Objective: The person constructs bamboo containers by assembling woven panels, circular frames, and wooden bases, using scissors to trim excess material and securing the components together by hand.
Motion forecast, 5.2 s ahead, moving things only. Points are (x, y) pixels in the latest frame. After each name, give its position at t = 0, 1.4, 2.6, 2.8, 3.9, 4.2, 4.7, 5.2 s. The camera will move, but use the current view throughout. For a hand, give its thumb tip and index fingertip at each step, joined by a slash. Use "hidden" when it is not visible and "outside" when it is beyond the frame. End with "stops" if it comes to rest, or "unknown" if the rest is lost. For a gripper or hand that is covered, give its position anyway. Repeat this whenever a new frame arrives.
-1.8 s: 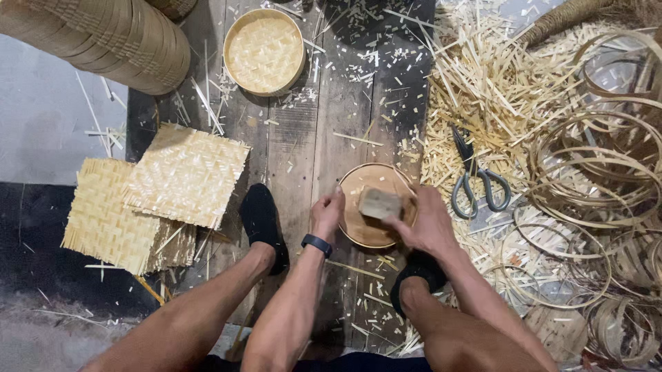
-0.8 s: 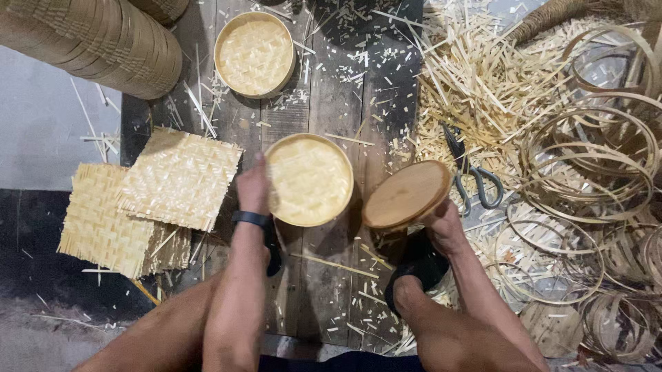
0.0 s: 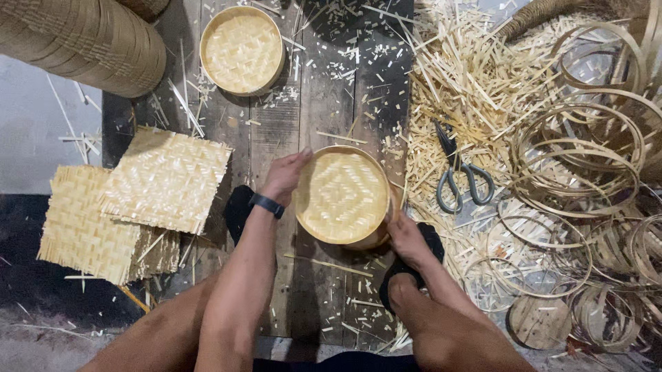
round wooden mold with block handle: (381, 229) (356, 206) (356, 206) (356, 206) hidden hidden hidden hidden
round woven bamboo tray: (341, 195) (229, 41) (237, 47) stops
woven bamboo panel with diamond pattern: (168, 180) (168, 180) (145, 167) (205, 142) (353, 195) (353, 196) (355, 195) (355, 183)
square woven bamboo panel: (88, 224) (88, 224) (88, 224) (88, 224) (138, 191) (147, 187) stops
left hand: (309, 153)/(315, 159) (242, 96)/(248, 77) (164, 171)/(164, 172) (230, 184)/(232, 176) (224, 189)/(200, 169) (319, 200)/(312, 195) (319, 198)/(311, 191) (314, 202)/(309, 221)
right hand: (388, 222)/(388, 207) (409, 215)/(407, 216) (410, 219)/(410, 221) (412, 215)/(411, 218) (400, 226)/(418, 215) (395, 204)/(401, 202) (396, 205)/(403, 203) (396, 199)/(404, 199)

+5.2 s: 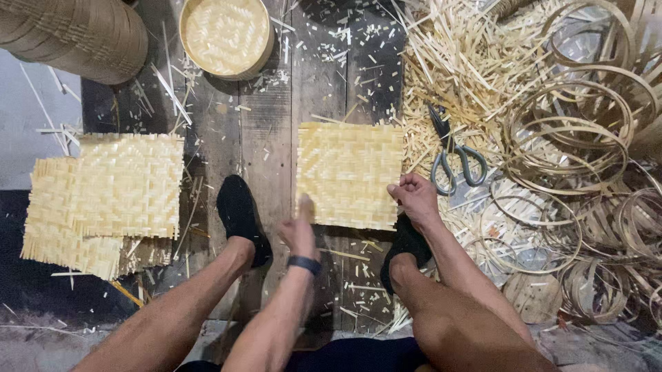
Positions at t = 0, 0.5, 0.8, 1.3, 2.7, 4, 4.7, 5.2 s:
thin bamboo hoop: hidden hidden hidden (549, 178) (295, 218) (344, 180) (351, 178) (353, 173)
left hand: (306, 195)/(301, 215) (343, 223)/(345, 221) (345, 218)/(349, 223) (427, 237)/(425, 221) (119, 178)/(179, 190) (261, 166)/(275, 185) (307, 179)/(302, 176) (310, 174)/(302, 167)
right hand: (390, 189)/(398, 189) (388, 188)/(394, 185) (519, 192)/(538, 183) (549, 203)/(553, 206) (477, 148)/(417, 146) (428, 183)/(423, 175) (395, 176)/(401, 165) (397, 173)/(404, 164)

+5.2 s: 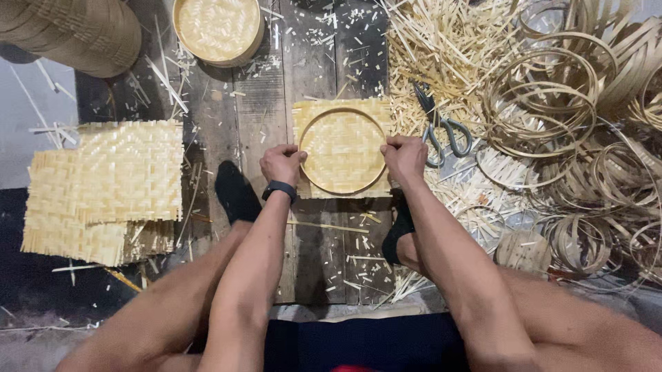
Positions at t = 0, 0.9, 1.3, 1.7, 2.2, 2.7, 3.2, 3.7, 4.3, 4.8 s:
woven bamboo panel with diamond pattern: (342, 149) (342, 149) (342, 149) (348, 127) (331, 140) (329, 140) (327, 149) (328, 151) (334, 157) (362, 170)
thin bamboo hoop: (343, 151) (342, 154) (343, 153) (344, 144) (333, 145) (330, 147) (326, 155) (327, 158) (333, 160) (331, 152)
left hand: (303, 155)/(294, 149) (304, 158)/(297, 155) (304, 155)/(294, 152) (334, 106)/(335, 99) (330, 103)/(333, 104) (330, 109)/(326, 116) (328, 111)/(322, 115) (290, 143)/(287, 150) (301, 139)/(298, 140) (331, 188)/(335, 183)
right hand: (384, 147)/(390, 139) (385, 150)/(390, 145) (384, 151)/(389, 143) (321, 187)/(318, 151) (340, 123)/(345, 100) (345, 101)/(350, 102) (347, 103)/(345, 121) (290, 119)/(315, 122) (402, 102)/(410, 90) (429, 171)/(436, 166)

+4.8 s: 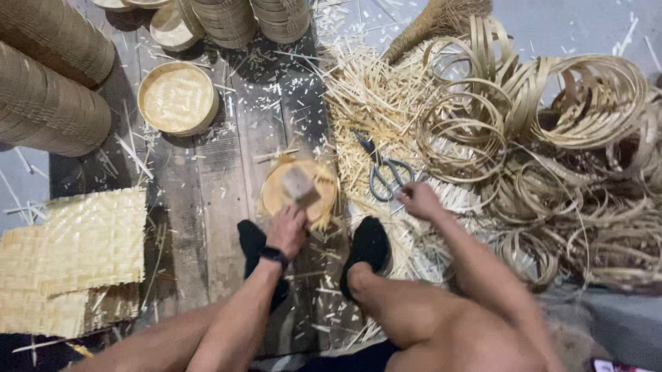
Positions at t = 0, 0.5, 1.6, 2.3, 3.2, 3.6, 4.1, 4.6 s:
round wooden mold with block handle: (298, 191) (305, 189) (307, 179) (311, 188) (314, 193) (317, 202) stops
woven bamboo panel with diamond pattern: (323, 207) (330, 183) (332, 175) (338, 200) (327, 222) (322, 234) (277, 188) (298, 169)
thin bamboo hoop: (298, 193) (305, 190) (307, 179) (311, 189) (314, 194) (316, 202) stops
large gray-handled scissors: (381, 164) (394, 178) (394, 193) (362, 177) (370, 173) (356, 172) (357, 177) (359, 181)
left hand: (303, 226)/(304, 221) (324, 201)/(298, 173) (328, 188)/(307, 159) (324, 203)/(318, 172) (317, 215)/(330, 191) (315, 214)/(332, 202) (331, 206)/(327, 191) (322, 222)/(327, 206)
right hand: (395, 198)/(403, 193) (410, 207)/(400, 190) (388, 208)/(404, 211) (372, 187)/(386, 180) (385, 182)/(393, 175) (368, 186)/(379, 171) (372, 186)/(383, 179) (375, 187)/(386, 182)

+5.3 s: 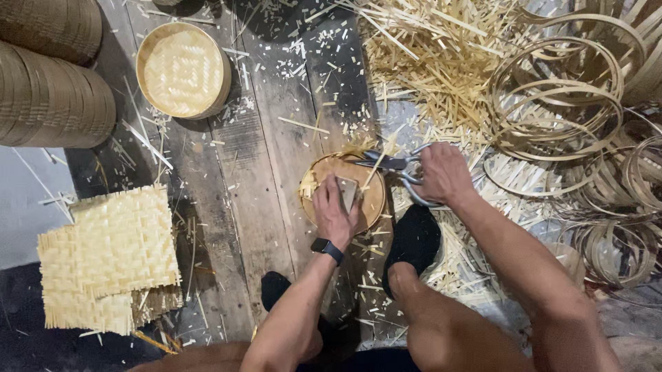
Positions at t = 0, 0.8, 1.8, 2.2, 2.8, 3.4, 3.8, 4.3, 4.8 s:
round wooden mold with block handle: (343, 193) (345, 194) (348, 195) (351, 197) (355, 205) (352, 205) (351, 188) (373, 182) (366, 185)
woven bamboo panel with diamond pattern: (308, 186) (342, 160) hidden hidden hidden hidden hidden (360, 163) (360, 159)
thin bamboo hoop: (343, 193) (345, 195) (348, 195) (352, 197) (355, 204) (353, 205) (351, 188) (366, 174) (363, 178)
large gray-handled scissors: (401, 165) (411, 171) (416, 162) (441, 149) (441, 155) stops
left hand: (362, 199)/(335, 170) (368, 209)/(347, 174) (360, 219)/(365, 195) (348, 162)/(335, 151) (348, 157)/(342, 152) (317, 195)/(312, 191) (329, 208)/(334, 209) (337, 202)/(335, 185) (340, 170)/(343, 162)
right hand: (406, 178)/(431, 164) (423, 176)/(440, 169) (426, 174)/(439, 168) (430, 180)/(443, 164) (385, 190)/(390, 191) (388, 200)/(390, 201) (384, 202)/(384, 210) (364, 213)/(391, 181) (356, 210)/(374, 184)

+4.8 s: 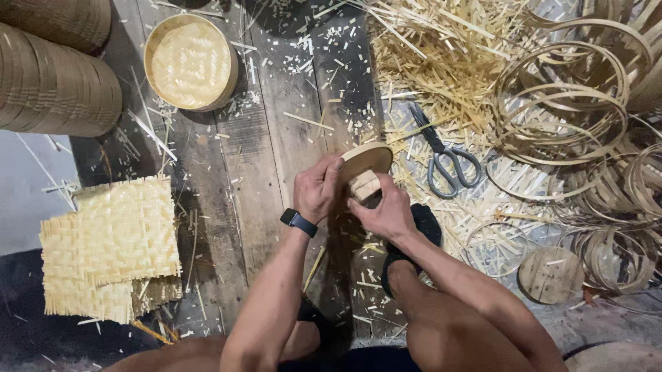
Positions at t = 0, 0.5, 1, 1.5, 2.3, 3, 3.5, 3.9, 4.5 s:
round wooden mold with block handle: (363, 178) (387, 184) (357, 196) (365, 196) hidden hidden (344, 178) stops
woven bamboo panel with diamond pattern: (358, 151) (295, 166) (282, 152) (309, 162) (347, 176) (349, 177) (222, 67) (175, 52) (178, 52)
thin bamboo hoop: (360, 169) (295, 166) (282, 152) (309, 162) (347, 176) (349, 177) (222, 67) (175, 52) (178, 52)
left hand: (338, 160)/(341, 154) (250, 147)/(259, 151) (216, 172)/(239, 167) (258, 186)/(273, 175) (321, 212)/(320, 204) (334, 226)/(352, 208) (233, 131)/(240, 115) (195, 101)/(201, 92) (192, 124)/(167, 101)
right hand: (353, 202)/(371, 176) (397, 204)/(396, 176) (382, 232)/(392, 186) (376, 215)/(389, 189) (390, 166)/(396, 163) (420, 173)/(414, 175) (399, 209)/(399, 206) stops

